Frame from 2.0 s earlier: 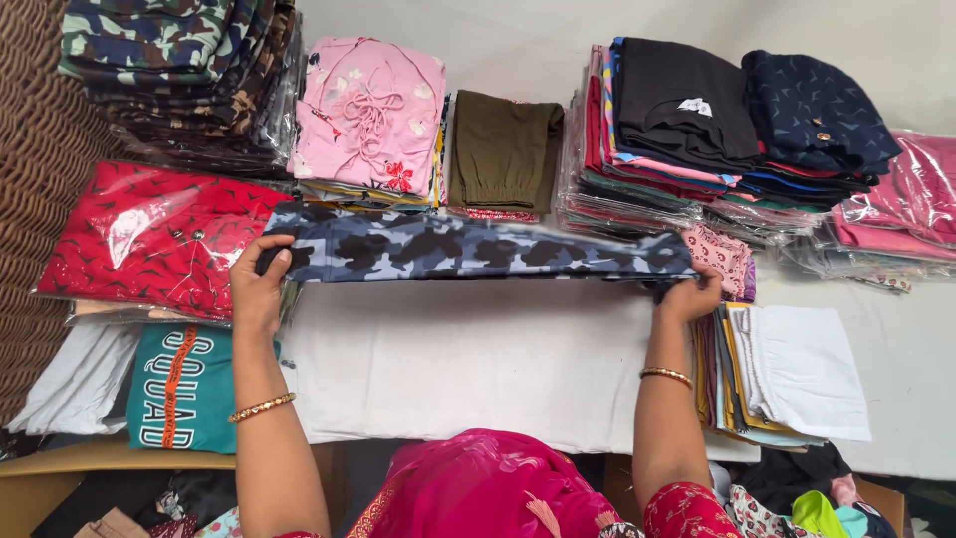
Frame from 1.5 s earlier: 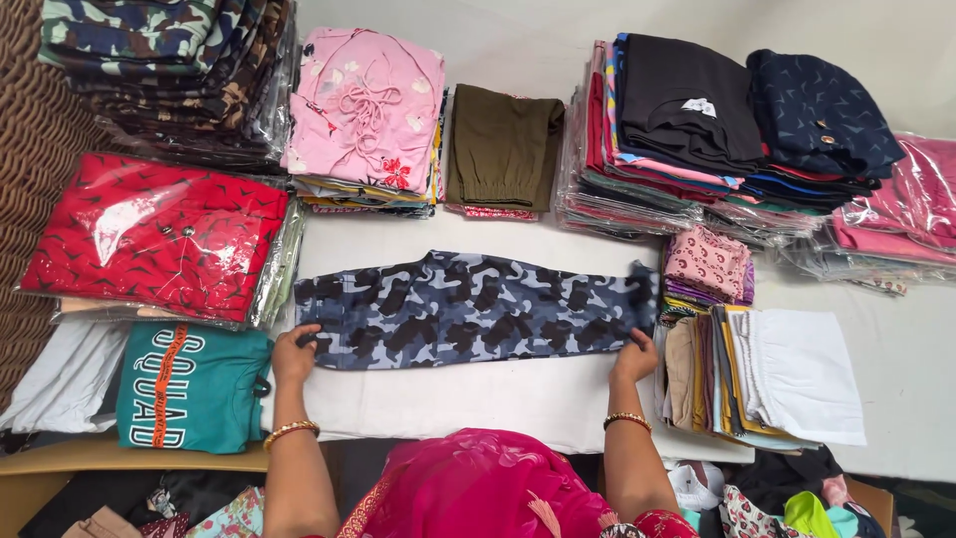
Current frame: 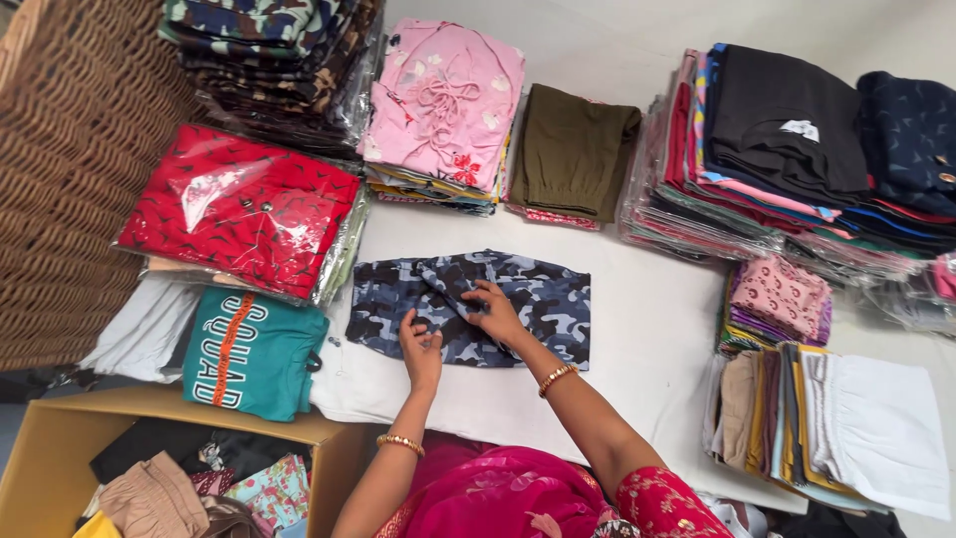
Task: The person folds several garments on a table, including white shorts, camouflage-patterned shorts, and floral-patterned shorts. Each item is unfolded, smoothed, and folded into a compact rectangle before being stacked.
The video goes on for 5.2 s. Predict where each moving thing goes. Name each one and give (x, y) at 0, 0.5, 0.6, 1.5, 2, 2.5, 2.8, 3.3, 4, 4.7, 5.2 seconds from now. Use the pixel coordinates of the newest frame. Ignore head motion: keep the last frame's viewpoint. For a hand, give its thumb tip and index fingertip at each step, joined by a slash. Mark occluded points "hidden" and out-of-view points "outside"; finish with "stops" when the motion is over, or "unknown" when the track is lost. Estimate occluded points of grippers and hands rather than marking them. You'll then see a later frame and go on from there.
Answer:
blue camouflage pants: (469, 309) (470, 308) (469, 308) (473, 309) (471, 307) (516, 320) (514, 323) (471, 314) (469, 312) (470, 307) (474, 305)
left hand: (441, 333)/(415, 310) (436, 348)/(410, 324) (438, 346)/(416, 323) (417, 302)/(413, 292) (394, 298)/(382, 290) (437, 315)/(423, 299) (435, 306)/(422, 292) (437, 296)/(458, 298) (429, 310)/(425, 293) (526, 269)/(529, 266) (445, 295)/(437, 275)
right hand: (467, 319)/(464, 297) (477, 301)/(484, 278) (476, 301)/(483, 276) (547, 343)/(548, 318) (567, 317)/(588, 307) (616, 335)/(619, 335) (602, 341)/(613, 333) (484, 340)/(495, 290) (524, 363)/(528, 324) (515, 405)/(492, 369) (508, 398)/(495, 369)

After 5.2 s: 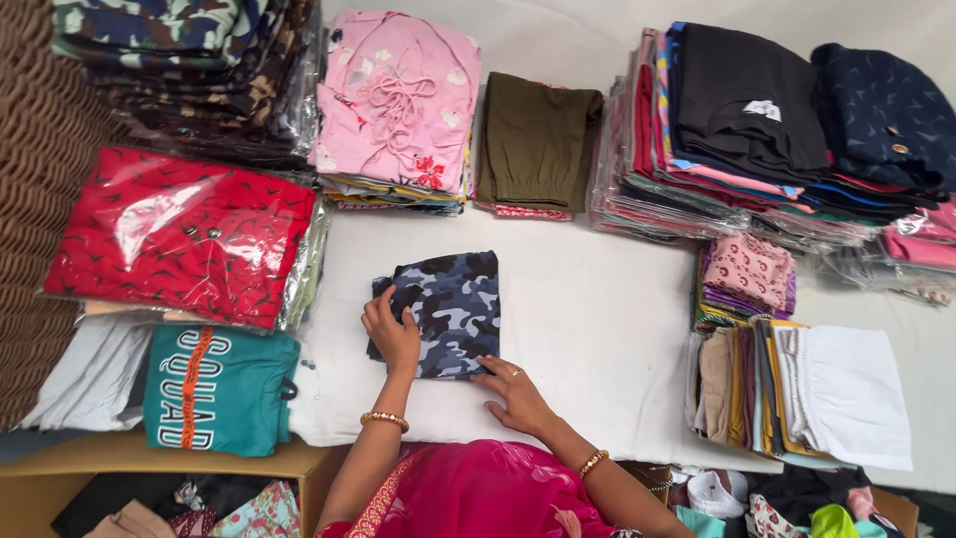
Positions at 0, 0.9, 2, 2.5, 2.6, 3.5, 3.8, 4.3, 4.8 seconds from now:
blue camouflage pants: (444, 315) (433, 317) (455, 319) (461, 325) (468, 321) (469, 330) (510, 328) (495, 324) (457, 327)
left hand: (413, 307)/(402, 288) (393, 310)/(380, 308) (497, 376)/(490, 326) (456, 326)/(452, 302) (424, 316)/(424, 290) (381, 338)/(344, 318) (372, 335)/(357, 317) (352, 331)/(326, 305) (480, 356)/(479, 339)
right hand: (487, 408)/(471, 379) (498, 399)/(495, 361) (505, 370)/(502, 352) (499, 348)/(498, 344) (518, 339)/(515, 331) (548, 332)/(567, 314) (685, 308)/(703, 297) (693, 307)/(710, 292) (538, 340)/(545, 319)

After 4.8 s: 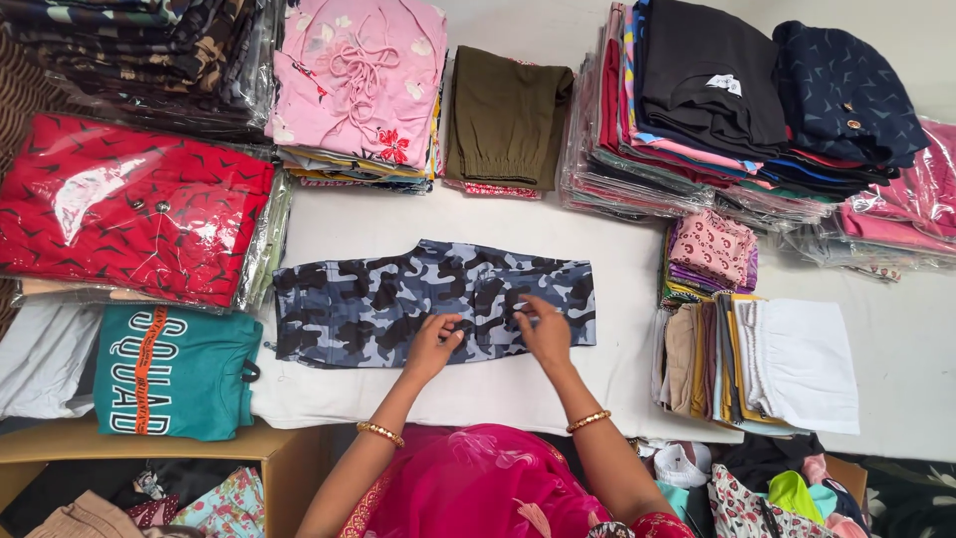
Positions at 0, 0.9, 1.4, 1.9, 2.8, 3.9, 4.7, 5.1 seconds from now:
blue camouflage pants: (436, 305) (435, 306) (397, 309) (391, 308) (370, 309) (424, 291) stops
left hand: (460, 334)/(458, 317) (478, 318)/(460, 296) (436, 294)/(446, 291) (407, 307)/(404, 290) (298, 311)/(286, 307) (433, 371)/(443, 332) (397, 333)/(380, 331) (405, 332)/(392, 323)
right hand: (518, 316)/(524, 295) (580, 307)/(597, 296) (468, 342)/(467, 309) (488, 335)/(491, 305) (461, 347)/(461, 320) (501, 324)/(505, 303) (463, 332)/(468, 331) (463, 321)/(473, 307)

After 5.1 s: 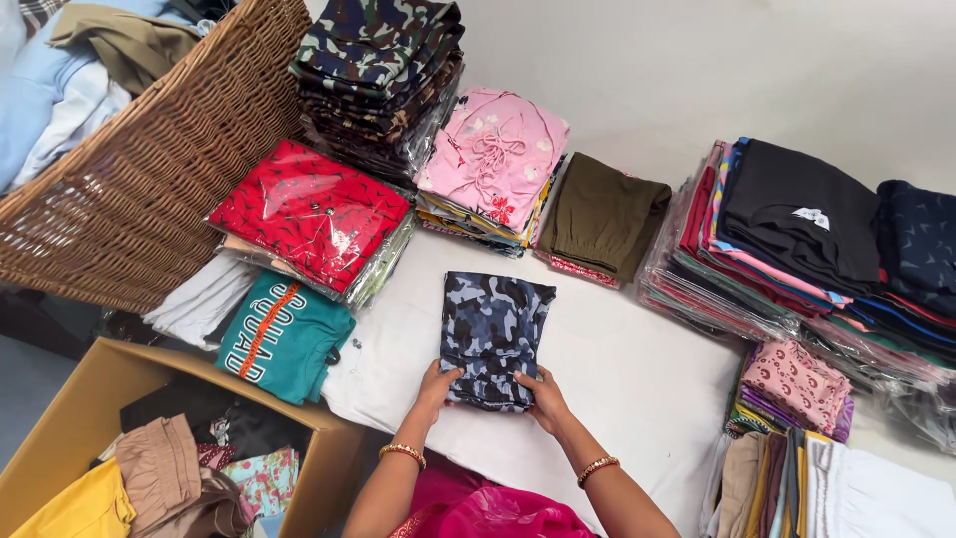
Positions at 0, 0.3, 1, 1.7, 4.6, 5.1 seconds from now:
blue camouflage pants: (493, 339) (478, 333) outside outside (326, 15) (326, 15)
left hand: (462, 369)/(453, 360) (455, 360)/(446, 336) outside (339, 47)/(330, 18) unknown
right hand: (517, 371)/(529, 365) (510, 361)/(507, 349) outside (387, 76)/(420, 70) (419, 449)/(408, 435) (408, 374)/(391, 364)

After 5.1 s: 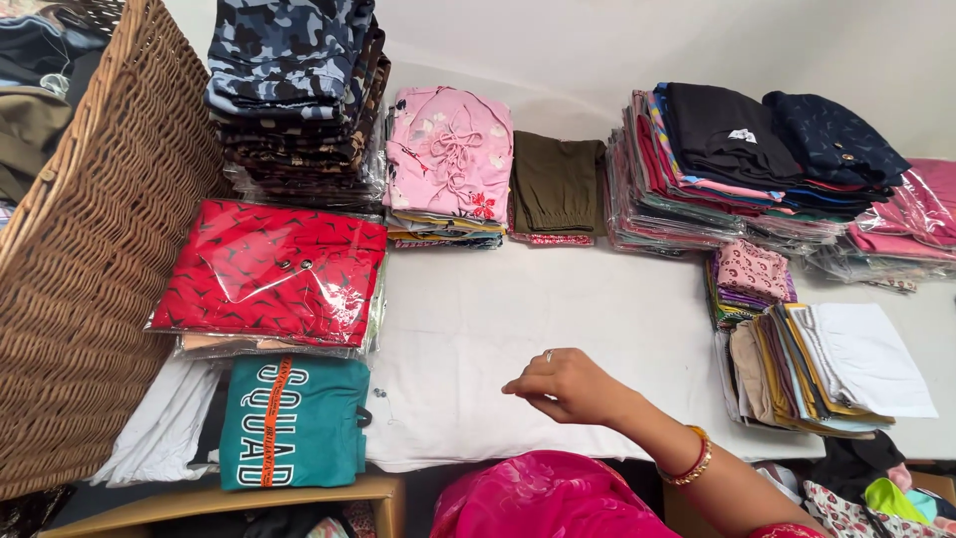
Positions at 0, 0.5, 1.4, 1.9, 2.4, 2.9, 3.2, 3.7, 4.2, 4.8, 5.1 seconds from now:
light blue floral pants: hidden outside (373, 455) (557, 378) (660, 416) (643, 361) (598, 316) (549, 369) stops
right hand: (527, 393)/(510, 390) (544, 398)/(526, 391) (595, 395)/(580, 381) (587, 418)/(575, 361) (650, 369)/(645, 362) (737, 324)/(733, 317) (701, 323)/(700, 321) (601, 403)/(589, 387) (598, 371)/(600, 338) (561, 378)/(560, 349) (583, 359)/(592, 330)

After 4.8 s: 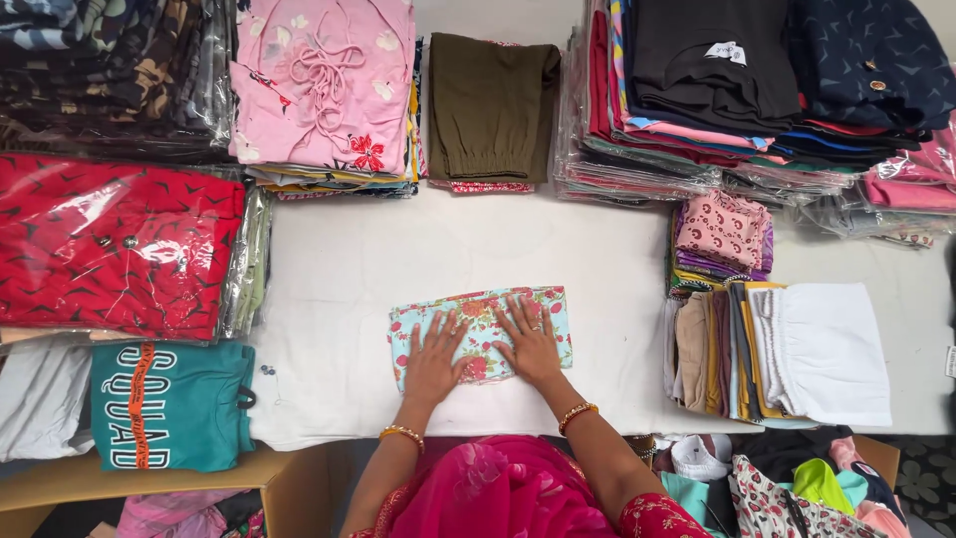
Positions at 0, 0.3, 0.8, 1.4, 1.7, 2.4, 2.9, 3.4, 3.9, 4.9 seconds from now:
light blue floral pants: (480, 335) (476, 336) (483, 336) (478, 355) (462, 366) (454, 286) (459, 310) (463, 300) (459, 296) (456, 305)
left hand: (472, 357)/(468, 321) (424, 334)/(410, 301) (431, 322)/(434, 305) (449, 355)/(432, 346) (388, 356)/(378, 344) (260, 294)/(267, 275) (294, 297)/(281, 291) (388, 299)/(378, 272) (314, 318)/(270, 303) (307, 320)/(300, 311)
right hand: (492, 345)/(495, 312) (519, 324)/(533, 291) (530, 306)/(531, 297) (526, 368)/(525, 355) (543, 375)/(532, 353) (621, 293)/(627, 275) (637, 279)/(638, 279) (564, 295)/(579, 275) (588, 302)/(609, 276) (610, 303)/(636, 279)

